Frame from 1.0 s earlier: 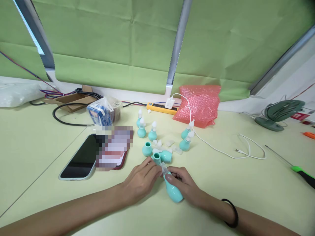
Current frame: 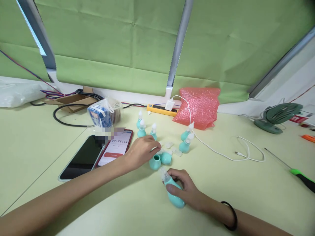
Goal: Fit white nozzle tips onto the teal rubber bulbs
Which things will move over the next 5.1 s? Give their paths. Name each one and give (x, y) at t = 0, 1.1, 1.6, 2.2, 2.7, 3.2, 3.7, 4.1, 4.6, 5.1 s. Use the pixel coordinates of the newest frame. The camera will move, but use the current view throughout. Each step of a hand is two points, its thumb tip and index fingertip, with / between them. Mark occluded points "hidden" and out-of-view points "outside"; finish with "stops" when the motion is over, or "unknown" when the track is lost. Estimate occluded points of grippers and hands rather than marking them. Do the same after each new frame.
teal rubber bulb: (175, 195) (179, 205) (180, 218) (183, 166) (169, 133) (165, 139) stops
teal rubber bulb: (184, 147) (184, 147) (184, 147) (184, 147) (184, 147) (184, 147) (184, 148) (190, 163) (181, 194) (181, 202)
clear plastic connector tube: (164, 175) hidden (171, 197) (166, 179) (163, 170) (167, 169) stops
white nozzle tip: (190, 136) (190, 136) (190, 136) (190, 136) (190, 136) (190, 136) (190, 137) (203, 161) (164, 186) (160, 143)
clear plastic connector tube: (188, 141) (188, 141) (188, 141) (188, 141) (188, 141) (188, 141) (187, 142) (196, 162) (172, 190) (170, 203)
left hand: (159, 147)/(160, 151) (177, 191)/(164, 195) (179, 179)/(163, 198) (162, 181)/(165, 174) (158, 179)/(167, 169) (162, 179)/(172, 173) (161, 178)/(171, 171) (171, 191)/(165, 189) (170, 178)/(159, 195) (162, 146)/(163, 139)
right hand: (166, 186)/(168, 187) (166, 208)/(173, 210) (176, 226)/(171, 218) (185, 169)/(180, 163) (170, 136)/(169, 130) (166, 141)/(163, 132) (183, 146)/(192, 138) (191, 168)/(189, 159) (172, 196)/(172, 197) (171, 205)/(169, 204)

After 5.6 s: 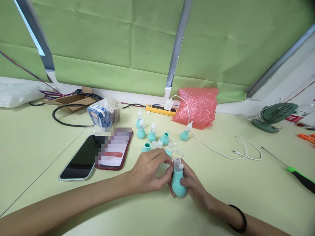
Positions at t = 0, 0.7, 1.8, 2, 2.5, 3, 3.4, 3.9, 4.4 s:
teal rubber bulb: (179, 185) (175, 186) (180, 185) (178, 185) (180, 185) (180, 193) (180, 193) (182, 184) (180, 195)
clear plastic connector tube: (178, 165) (179, 168) (183, 172) (182, 170) (181, 170) (181, 172) (179, 176) (172, 174) hidden
left hand: (172, 166)/(172, 165) (177, 171)/(180, 172) (178, 176)/(184, 176) (177, 173)/(182, 173) (176, 175)/(179, 178) (178, 176)/(179, 178) (163, 150)/(164, 152) (158, 146)/(162, 147) (178, 193)/(164, 191)
right hand: (179, 184)/(173, 172) (171, 185)/(182, 176) (171, 180)/(182, 180) (172, 178)/(184, 178) (171, 180)/(183, 178) (180, 186)/(183, 181) (178, 189)/(179, 183) (173, 184)/(173, 176) (172, 198)/(179, 201)

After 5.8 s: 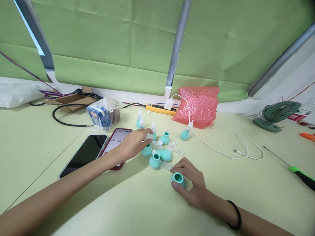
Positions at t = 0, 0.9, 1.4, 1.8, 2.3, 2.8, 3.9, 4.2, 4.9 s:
teal rubber bulb: (178, 181) (181, 157) (186, 148) (185, 144) stops
teal rubber bulb: (153, 136) (160, 131) (164, 128) (177, 163) (186, 173) (186, 173) (186, 177) (185, 181) (189, 177)
white nozzle tip: (154, 125) (157, 117) (161, 111) (177, 134) (176, 154) (162, 141) hidden hidden hidden
clear plastic connector tube: (154, 130) (158, 123) (163, 118) (178, 147) (180, 162) (177, 161) hidden hidden hidden
left hand: (153, 139)/(153, 135) (160, 131)/(163, 127) (163, 118)/(165, 103) (180, 144)/(180, 137) (181, 160)/(179, 158) (162, 142)/(166, 142) (177, 167)/(168, 171) (174, 164)/(169, 168) (182, 164)/(179, 162)
right hand: (175, 181)/(171, 174) (180, 154)/(180, 152) (185, 145)/(186, 141) (186, 145)/(188, 141) (181, 168)/(175, 164) (177, 166)/(175, 163) (180, 159)/(177, 168) (179, 164)/(176, 169) (182, 158)/(182, 170)

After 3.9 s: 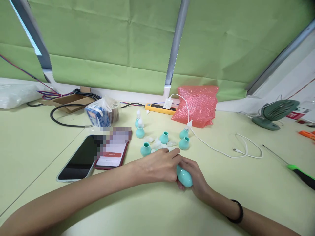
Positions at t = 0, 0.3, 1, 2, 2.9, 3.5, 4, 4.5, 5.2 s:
teal rubber bulb: (185, 177) (183, 181) (188, 177) (188, 167) (189, 193) (182, 201) (179, 165) (178, 161) (178, 161)
clear plastic connector tube: hidden hidden hidden (177, 155) (176, 174) (175, 197) hidden hidden hidden
left hand: (176, 167)/(167, 170) (173, 164)/(168, 168) (181, 164)/(177, 161) (178, 149)/(179, 151) (193, 191)/(176, 178) (190, 184)/(167, 193) (157, 136)/(157, 133) (152, 136)/(156, 134) (150, 120)/(152, 111)
right hand: (178, 159)/(176, 168) (178, 164)/(175, 169) (181, 158)/(181, 170) (181, 153)/(174, 160) (175, 193)/(180, 196) (175, 213)/(178, 204) (178, 160)/(176, 158) (178, 157)/(178, 154) (178, 159)/(177, 155)

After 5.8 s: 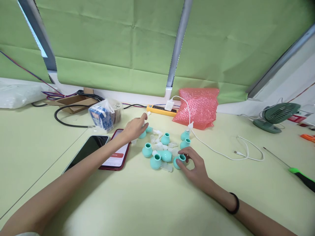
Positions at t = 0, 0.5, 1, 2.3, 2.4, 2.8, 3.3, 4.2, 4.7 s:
teal rubber bulb: (142, 134) (168, 145) (188, 185) (184, 197) (184, 196) (185, 188) (190, 178) (186, 183) (188, 188)
white nozzle tip: hidden (159, 125) (172, 149) (167, 141) hidden hidden hidden hidden hidden
clear plastic connector tube: hidden (162, 132) (178, 161) (173, 172) (172, 171) (173, 169) (176, 165) hidden hidden
left hand: (148, 124)/(148, 120) (170, 129)/(168, 124) (187, 150)/(182, 158) (171, 144)/(166, 142) (168, 143)/(164, 140) (169, 164)/(177, 162) (171, 159)/(173, 163) (163, 161)/(162, 171) (163, 166)/(164, 173)
right hand: (179, 160)/(179, 156) (184, 166)/(190, 153) (180, 184)/(181, 179) (181, 199)/(174, 198) (182, 198)/(173, 196) (186, 191)/(175, 189) (189, 182)/(185, 175) (188, 189)/(178, 185) (189, 194)/(179, 189)

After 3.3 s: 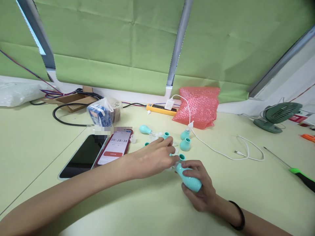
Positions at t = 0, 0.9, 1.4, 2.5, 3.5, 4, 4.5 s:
teal rubber bulb: (190, 180) (186, 184) (188, 189) (191, 177) (190, 180) (194, 188) (188, 192)
left hand: (171, 160)/(173, 163) (163, 161)/(161, 172) (162, 166)/(163, 173) (166, 159)/(166, 165) (164, 139)/(169, 139) (170, 177)/(172, 179) (167, 178)/(165, 187)
right hand: (189, 183)/(185, 176) (188, 190)/(178, 186) (189, 195)/(179, 190) (189, 184)/(186, 174) (188, 185)/(185, 176) (189, 196)/(191, 186) (177, 193)/(176, 190)

